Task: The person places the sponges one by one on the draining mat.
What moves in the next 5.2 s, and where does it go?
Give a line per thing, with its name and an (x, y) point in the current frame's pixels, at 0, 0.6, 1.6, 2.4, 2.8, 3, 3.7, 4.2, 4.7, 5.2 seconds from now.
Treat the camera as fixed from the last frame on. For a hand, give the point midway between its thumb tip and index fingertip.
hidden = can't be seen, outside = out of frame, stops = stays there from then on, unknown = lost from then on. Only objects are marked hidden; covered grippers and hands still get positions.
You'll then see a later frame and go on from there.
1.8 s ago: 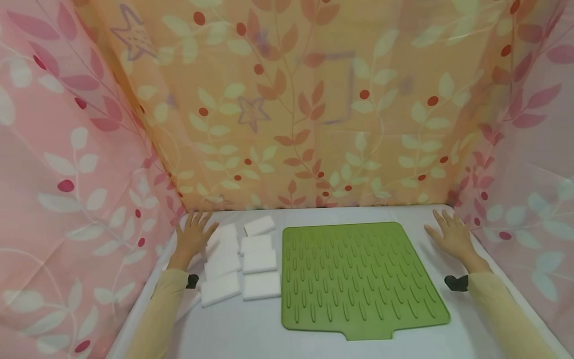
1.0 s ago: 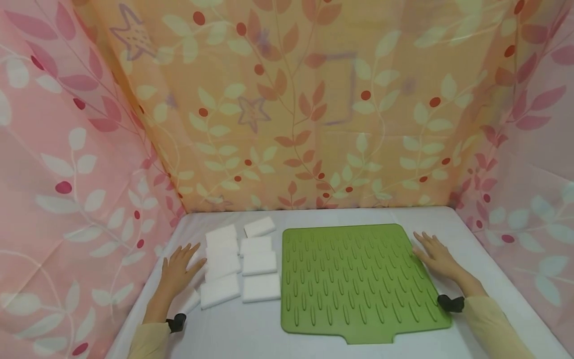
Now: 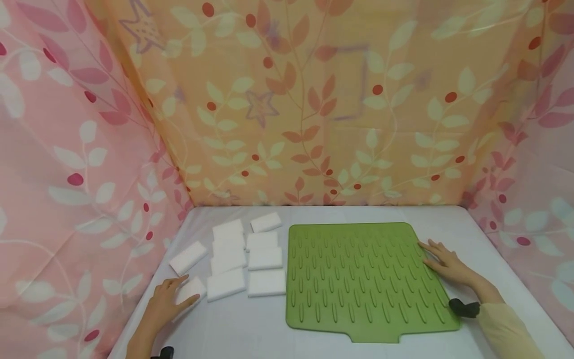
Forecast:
white rectangular sponge: (189, 292) (187, 294) (204, 264) (250, 246) (267, 244) (276, 242) (293, 234) (304, 232) stops
left hand: (190, 288) (185, 298) (203, 266) (249, 249) (269, 247) (276, 243) (294, 235) (304, 233) stops

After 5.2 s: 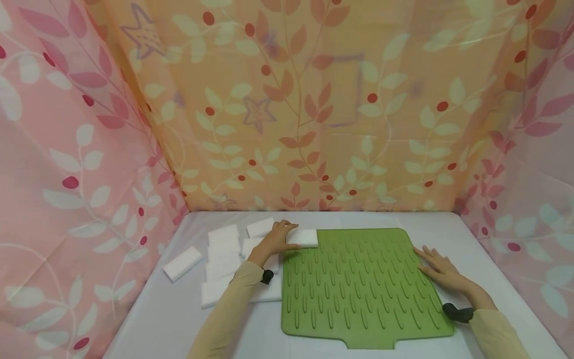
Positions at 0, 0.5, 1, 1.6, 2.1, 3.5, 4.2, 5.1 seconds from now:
white rectangular sponge: (182, 263) (182, 263) (182, 263) (182, 263) (182, 263) (182, 264) (193, 255) (238, 248)
left hand: (299, 237) (281, 238) (258, 242) (234, 250) (212, 256) (165, 276) (178, 265) (224, 256)

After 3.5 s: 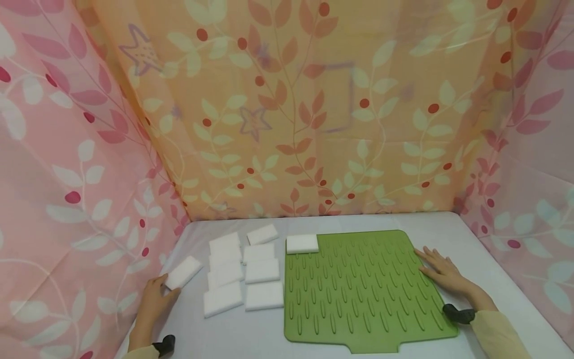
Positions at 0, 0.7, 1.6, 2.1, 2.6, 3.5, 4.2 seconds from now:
white rectangular sponge: (183, 272) (194, 263) (238, 254) (263, 254) (287, 260) (304, 263) (304, 263)
left hand: (167, 285) (180, 274) (225, 263) (251, 261) (273, 263) (293, 266) (289, 267)

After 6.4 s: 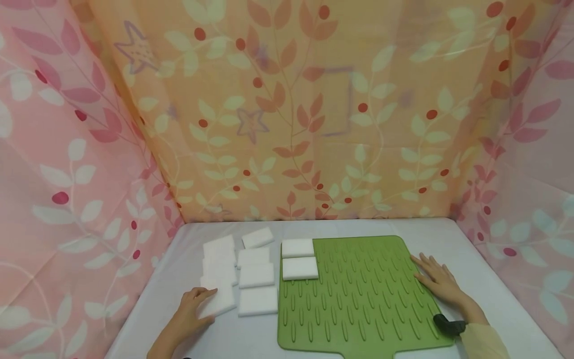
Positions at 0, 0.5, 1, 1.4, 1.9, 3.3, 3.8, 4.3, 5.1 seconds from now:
white rectangular sponge: (216, 301) (219, 304) (217, 302) (220, 295) (236, 287) (288, 287) (301, 292) stops
left hand: (213, 307) (213, 310) (210, 306) (214, 300) (232, 290) (285, 291) (298, 296) (300, 295) (277, 289)

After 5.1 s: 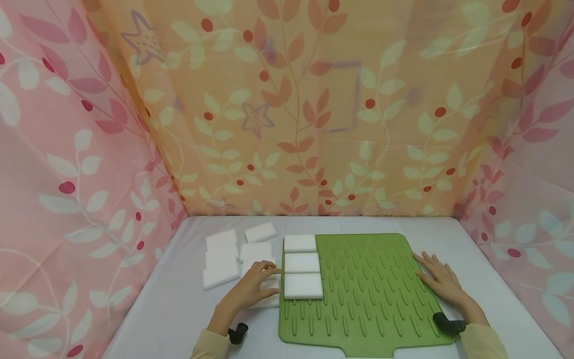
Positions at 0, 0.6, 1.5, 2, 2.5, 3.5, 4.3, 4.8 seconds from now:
white rectangular sponge: (221, 274) (221, 274) (221, 274) (221, 274) (222, 274) (220, 277) (241, 279) (260, 286)
left hand: (279, 284) (246, 277) (218, 279) (214, 280) (214, 279) (210, 283) (233, 286) (253, 291)

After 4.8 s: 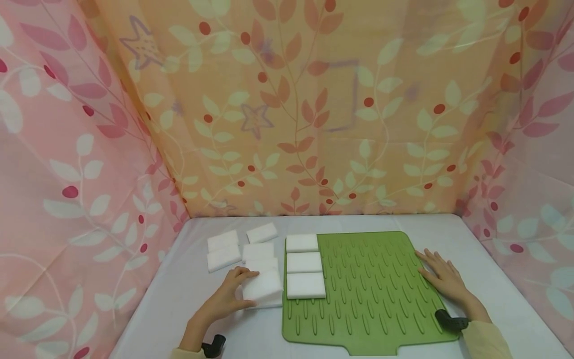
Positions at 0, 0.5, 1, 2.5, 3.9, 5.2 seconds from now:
white rectangular sponge: (262, 286) (283, 296) (298, 308) (306, 313) stops
left hand: (255, 291) (276, 301) (291, 310) (300, 318) (257, 284) (216, 265)

